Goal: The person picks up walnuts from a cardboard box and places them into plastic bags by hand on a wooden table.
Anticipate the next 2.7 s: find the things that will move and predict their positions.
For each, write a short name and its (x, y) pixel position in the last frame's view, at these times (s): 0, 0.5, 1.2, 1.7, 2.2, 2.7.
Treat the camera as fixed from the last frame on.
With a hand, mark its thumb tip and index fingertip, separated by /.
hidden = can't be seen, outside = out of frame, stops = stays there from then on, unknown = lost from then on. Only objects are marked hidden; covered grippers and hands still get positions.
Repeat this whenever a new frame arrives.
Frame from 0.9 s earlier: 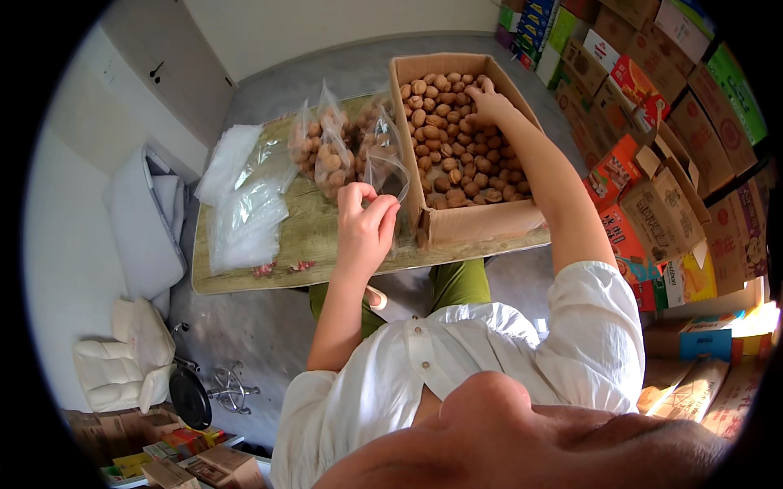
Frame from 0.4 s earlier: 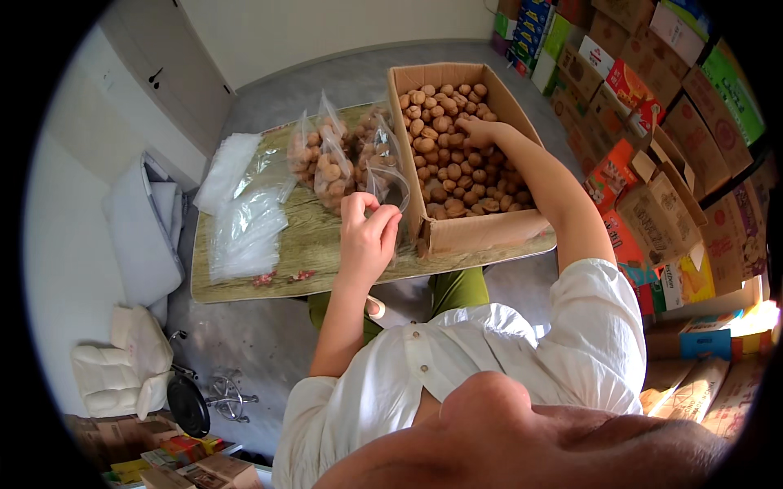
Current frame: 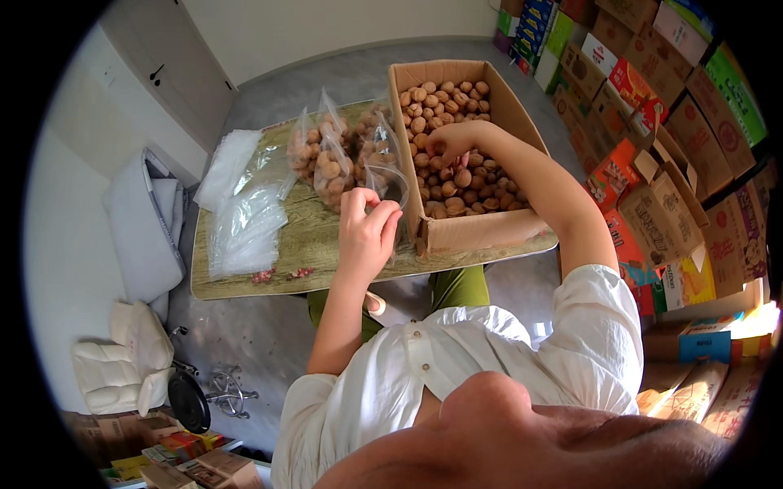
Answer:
clear plastic zip bag: (387, 196) (387, 195) (391, 215) (382, 208) (378, 193) (382, 197)
handful of walnuts: (440, 150) (431, 124) (379, 175) (389, 235) (388, 222) (393, 238)
left hand: (396, 212)/(393, 208) (397, 214)/(396, 209) (389, 211)/(389, 206) (391, 213)/(384, 208) (376, 185)/(375, 179) (392, 222)/(390, 208)
right hand: (445, 167)/(433, 155) (441, 133)/(431, 132) (381, 200)/(371, 183) (439, 145)/(438, 130) (427, 185)/(421, 157) (428, 176)/(430, 165)

